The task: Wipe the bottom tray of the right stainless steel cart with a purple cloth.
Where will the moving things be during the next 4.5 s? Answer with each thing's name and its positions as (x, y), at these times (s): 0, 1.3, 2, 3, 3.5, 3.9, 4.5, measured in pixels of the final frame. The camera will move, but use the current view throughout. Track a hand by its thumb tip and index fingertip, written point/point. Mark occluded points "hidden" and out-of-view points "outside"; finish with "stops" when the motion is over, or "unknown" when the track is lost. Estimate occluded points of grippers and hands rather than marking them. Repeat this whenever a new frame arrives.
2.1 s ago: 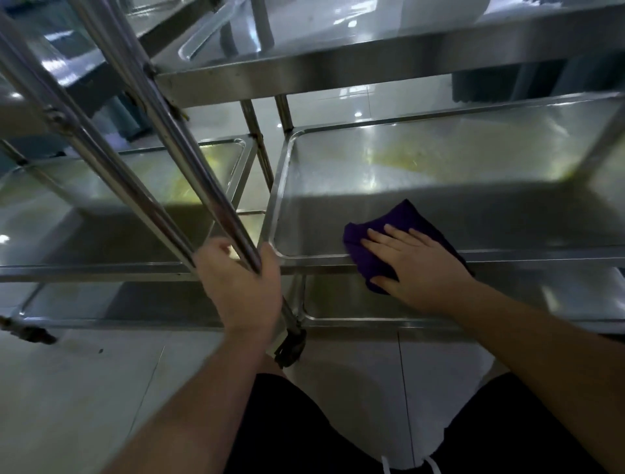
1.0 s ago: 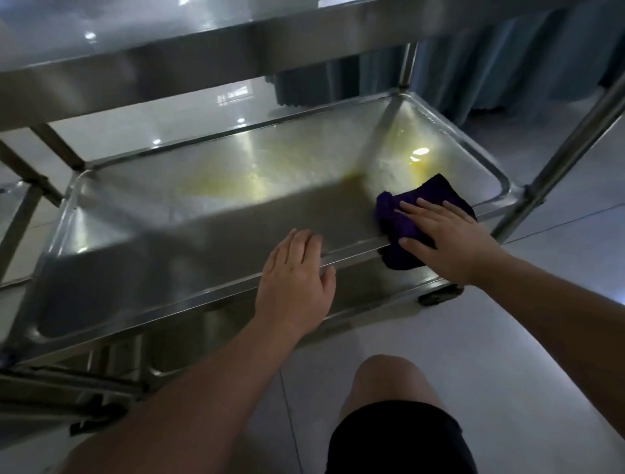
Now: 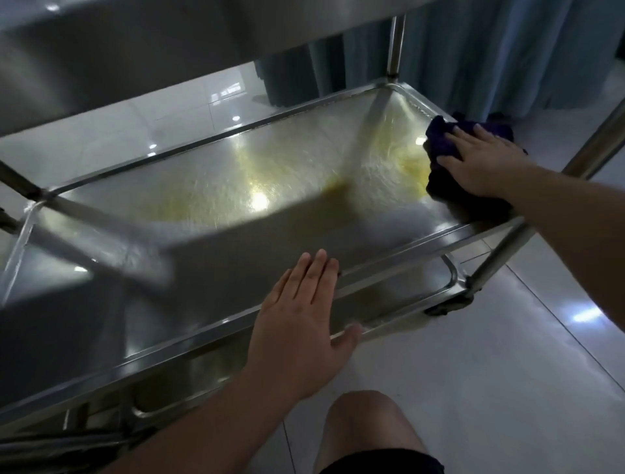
purple cloth: (467, 164) (343, 190) (221, 240) (277, 235) (199, 267) (281, 241) (80, 344)
left hand: (358, 321)/(330, 259) (352, 327)/(329, 257) (103, 300)/(88, 280) (59, 312)/(62, 295) (20, 319)/(41, 300) (26, 404)/(17, 364) (12, 467)/outside
right hand: (437, 157)/(445, 133) (313, 197)/(317, 169) (189, 253)/(198, 220) (236, 232)/(271, 205) (165, 283)/(178, 244) (244, 242)/(267, 212) (11, 409)/(52, 328)

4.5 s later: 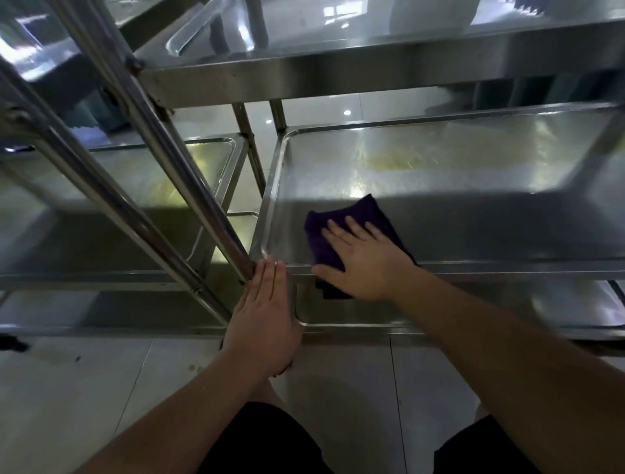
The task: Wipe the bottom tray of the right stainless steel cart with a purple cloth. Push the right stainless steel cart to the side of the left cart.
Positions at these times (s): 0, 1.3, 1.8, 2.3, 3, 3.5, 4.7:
purple cloth: (353, 242) outside hidden hidden hidden hidden outside

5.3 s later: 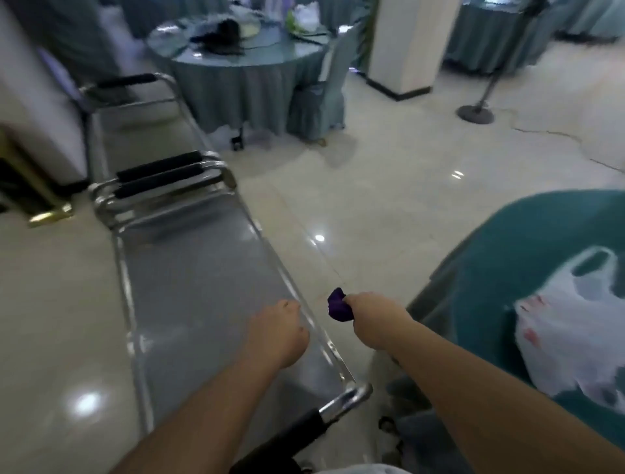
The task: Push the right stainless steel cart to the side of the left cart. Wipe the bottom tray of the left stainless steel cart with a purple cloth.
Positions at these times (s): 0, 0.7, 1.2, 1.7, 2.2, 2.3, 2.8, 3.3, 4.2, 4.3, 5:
purple cloth: (339, 305) (260, 329) (221, 338) (272, 316) (341, 289) (345, 288) (333, 302) (300, 372) (298, 377) (271, 384) (262, 422)
left hand: (300, 324)/(296, 308) (249, 377)/(228, 373) (243, 370)/(222, 380) (318, 339)/(302, 357) (376, 308)/(369, 321) (380, 309)/(374, 325) (371, 317)/(367, 334) (346, 395)/(349, 415) (339, 408)/(342, 402) stops
right hand: (366, 320)/(351, 314) (283, 316)/(278, 324) (243, 319)/(236, 330) (278, 296)/(278, 307) (337, 276)/(343, 285) (341, 275)/(349, 285) (333, 288)/(333, 303) (303, 362)/(292, 369) (310, 381)/(302, 398) (284, 394)/(267, 406) (276, 431)/(262, 447)

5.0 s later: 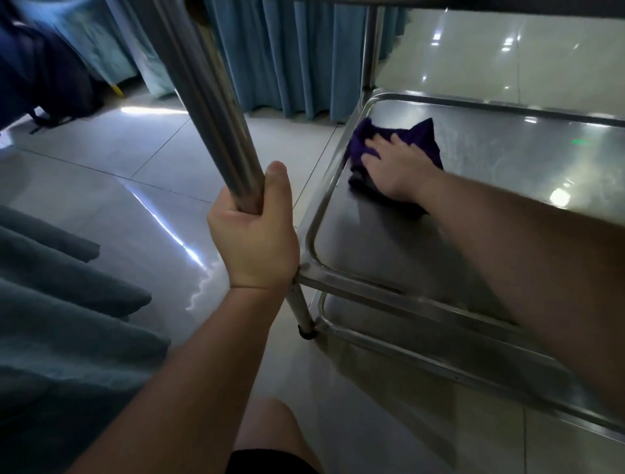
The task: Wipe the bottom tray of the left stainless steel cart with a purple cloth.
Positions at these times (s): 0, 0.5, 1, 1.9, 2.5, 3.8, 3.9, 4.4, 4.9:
purple cloth: (393, 158) (343, 250) (372, 179) (467, 295) (594, 336) outside outside outside outside
left hand: (273, 166)/(275, 203) (271, 166)/(275, 207) (269, 164)/(274, 201) (266, 164)/(269, 195) (451, 323)/(430, 278) outside outside outside outside
right hand: (365, 159)/(364, 145) (312, 279)/(289, 241) (337, 181)/(342, 161) (430, 336)/(417, 278) (547, 378)/(530, 315) outside outside outside outside

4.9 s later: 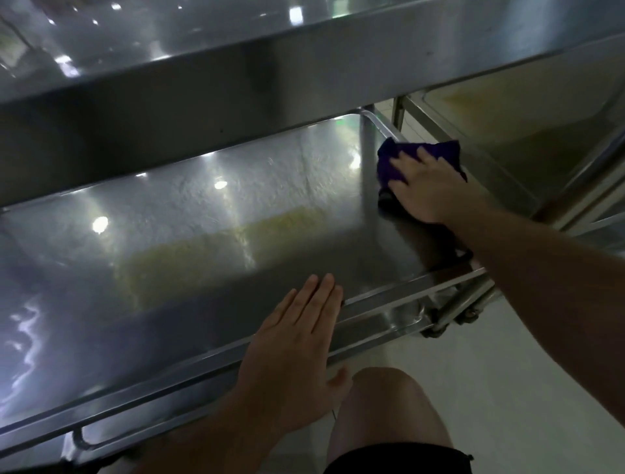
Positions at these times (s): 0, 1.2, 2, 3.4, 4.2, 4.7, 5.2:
purple cloth: (420, 174) (316, 216) (375, 210) (87, 325) (114, 261) (54, 368) (108, 402)
left hand: (346, 369)/(331, 291) (343, 367)/(331, 288) outside outside outside outside outside
right hand: (393, 179)/(390, 159) (301, 238)/(287, 214) (345, 210)/(355, 188) (51, 367)/(54, 324) (66, 285)/(91, 247) (10, 455)/(25, 365) (138, 445)/(71, 432)

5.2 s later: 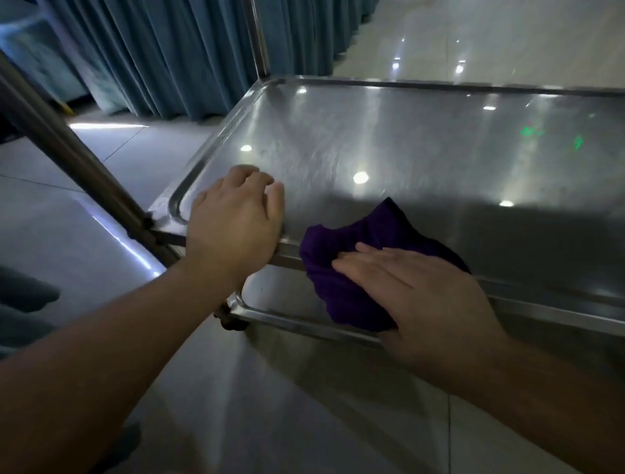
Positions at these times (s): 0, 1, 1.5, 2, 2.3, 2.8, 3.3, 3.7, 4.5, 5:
purple cloth: (376, 264) (287, 263) (253, 277) (348, 282) (266, 262) (296, 229) (279, 240) (252, 276) (341, 318) (439, 344)
left hand: (274, 183)/(275, 192) (222, 313)/(226, 323) (218, 272)/(216, 276) (213, 277)/(216, 283) (212, 277)/(210, 283) (213, 281)/(210, 287) (213, 281)/(210, 290) (214, 280)/(213, 287) (241, 335)/(225, 339) (360, 359)/(357, 357)
right hand: (377, 322)/(342, 270) (286, 270)/(290, 253) (227, 286)/(227, 271) (323, 287)/(332, 265) (244, 272)/(250, 247) (269, 235)/(281, 219) (258, 252)/(261, 232) (229, 294)/(228, 269) (329, 350)/(315, 313) (423, 373)/(412, 336)

